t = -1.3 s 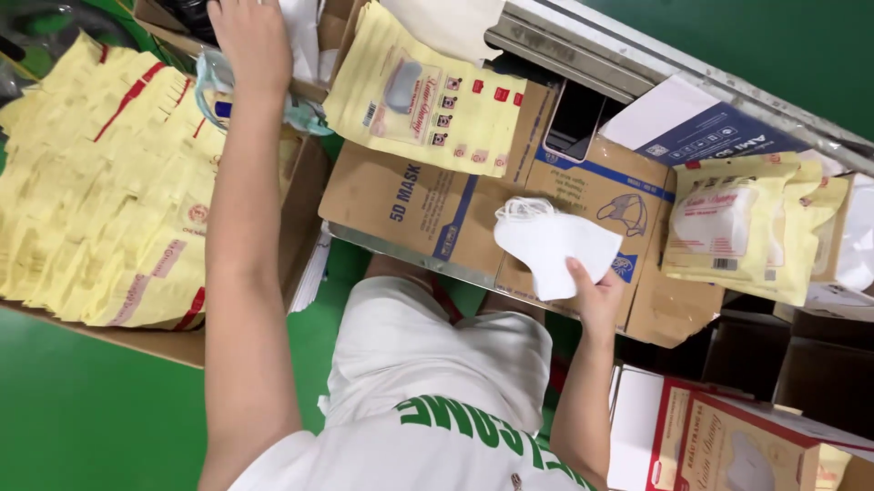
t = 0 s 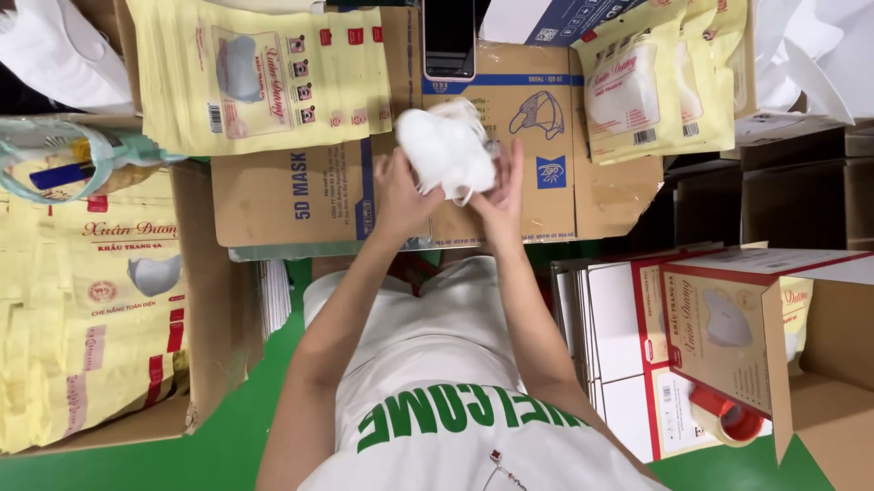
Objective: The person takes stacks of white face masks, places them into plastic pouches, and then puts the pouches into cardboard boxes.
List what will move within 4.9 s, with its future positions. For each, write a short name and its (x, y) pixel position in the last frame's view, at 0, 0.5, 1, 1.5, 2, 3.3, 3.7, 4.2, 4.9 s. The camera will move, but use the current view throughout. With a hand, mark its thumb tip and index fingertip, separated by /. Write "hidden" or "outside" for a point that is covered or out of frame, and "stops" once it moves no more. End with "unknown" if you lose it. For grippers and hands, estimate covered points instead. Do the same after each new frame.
stack of white face masks: (445, 150) (476, 170) (486, 156) (472, 157) (559, 127) (500, 205) hidden hidden hidden
yellow plastic mask pouch: (280, 76) (280, 76) (300, 77) (286, 68) (390, 115) (421, 208) (436, 210) (439, 214) (460, 211)
left hand: (448, 188)/(425, 151) (330, 100)/(319, 84) (332, 96)/(326, 97) (317, 90)/(303, 85) (425, 169)/(420, 159) (467, 212)/(458, 196) (460, 186)/(448, 180) (449, 177)/(449, 169) (455, 187)/(458, 179)
right hand: (458, 196)/(499, 135) (484, 187)/(494, 171) (501, 172)/(510, 154) (486, 178)/(502, 157) (574, 165)/(558, 151) (495, 228)/(504, 168) (497, 222)/(491, 213) (499, 207)/(499, 200) (494, 212)/(503, 189)

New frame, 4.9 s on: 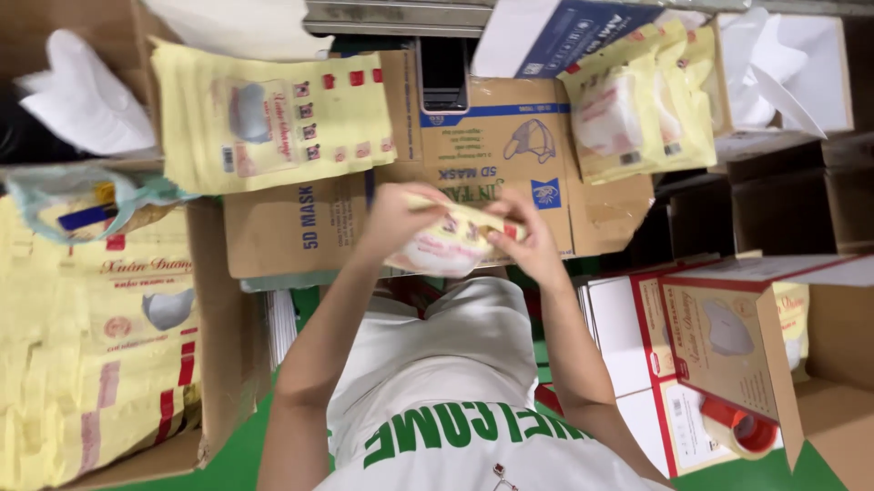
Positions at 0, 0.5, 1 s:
yellow plastic mask pouch: (451, 235) (594, 96) (594, 109)
left hand: (444, 213)/(446, 204) (441, 221)/(431, 186) (449, 233)/(440, 202)
right hand: (482, 233)/(489, 211) (598, 111)/(624, 56) (457, 209)/(458, 196)

